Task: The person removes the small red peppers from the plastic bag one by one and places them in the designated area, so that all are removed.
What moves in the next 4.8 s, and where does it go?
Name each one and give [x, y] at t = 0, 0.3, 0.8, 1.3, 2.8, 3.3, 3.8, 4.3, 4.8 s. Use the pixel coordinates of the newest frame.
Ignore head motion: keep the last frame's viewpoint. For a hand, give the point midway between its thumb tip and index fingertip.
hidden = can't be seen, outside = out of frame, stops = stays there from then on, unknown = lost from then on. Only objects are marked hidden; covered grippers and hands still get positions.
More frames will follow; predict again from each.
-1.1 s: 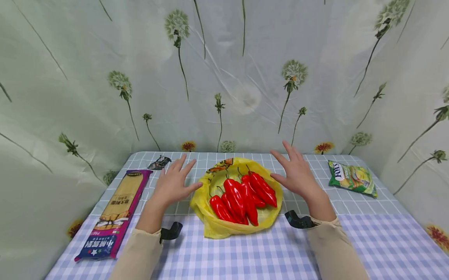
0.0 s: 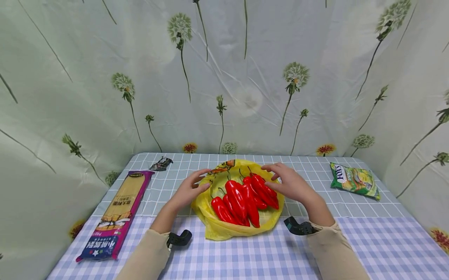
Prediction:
small red pepper: [264, 189] [264, 189] [262, 188] [258, 187] [264, 170] [274, 165] [280, 168] [283, 172] [281, 172]
right hand: [263, 179] [261, 182] [259, 185] [255, 187] [262, 169] [273, 167] [279, 169] [281, 175] [279, 176]

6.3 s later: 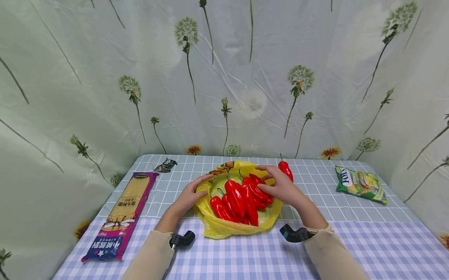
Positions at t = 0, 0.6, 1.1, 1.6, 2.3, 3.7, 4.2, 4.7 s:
small red pepper: [251, 206] [251, 206] [251, 204] [251, 204] [253, 198] [272, 173] [280, 169] [287, 169]
right hand: [256, 179] [244, 194] [242, 197] [241, 198] [248, 191] [270, 164] [281, 160] [288, 161]

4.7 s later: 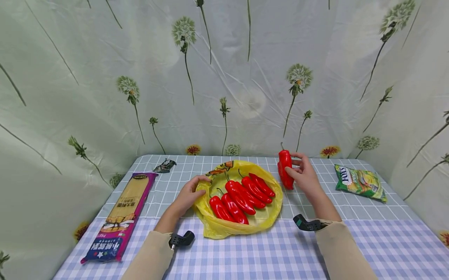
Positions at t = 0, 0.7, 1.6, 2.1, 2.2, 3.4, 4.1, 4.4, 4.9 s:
small red pepper: [286, 168] [297, 171] [298, 176] stops
right hand: [288, 160] [301, 164] [299, 172] [300, 172] [300, 172] [289, 161] [267, 167] [262, 170] [250, 180]

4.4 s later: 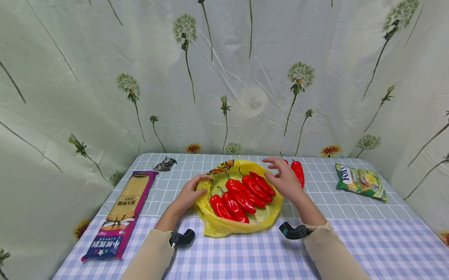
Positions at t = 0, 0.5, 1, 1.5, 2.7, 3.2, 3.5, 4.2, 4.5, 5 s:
small red pepper: [239, 191] [239, 191] [239, 191] [239, 191] [238, 192] [241, 192] [244, 188] [258, 173] [268, 165] [285, 155]
right hand: [262, 169] [251, 179] [241, 188] [237, 192] [236, 191] [239, 187] [242, 182] [257, 175] [266, 166] [286, 158]

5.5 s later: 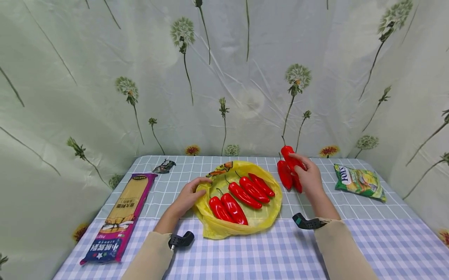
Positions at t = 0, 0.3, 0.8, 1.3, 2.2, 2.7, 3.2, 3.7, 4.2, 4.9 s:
small red pepper: [291, 159] [295, 160] [299, 163] [307, 166] [311, 174] [308, 174] [307, 178] stops
right hand: [292, 160] [299, 160] [304, 162] [311, 165] [311, 174] [309, 174] [309, 172] [304, 165] [286, 163] [264, 170]

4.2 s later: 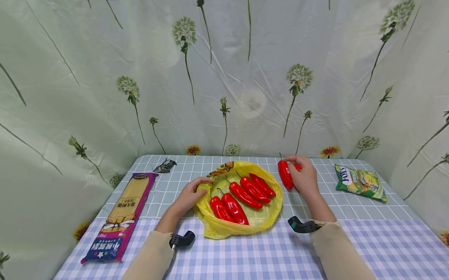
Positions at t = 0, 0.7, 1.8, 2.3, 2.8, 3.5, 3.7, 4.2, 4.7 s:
small red pepper: [245, 196] [245, 196] [245, 196] [241, 194] [241, 196] [243, 190] [245, 184] [255, 177] [268, 173]
right hand: [287, 163] [265, 170] [241, 192] [239, 196] [238, 201] [242, 192] [245, 185] [254, 175] [267, 168]

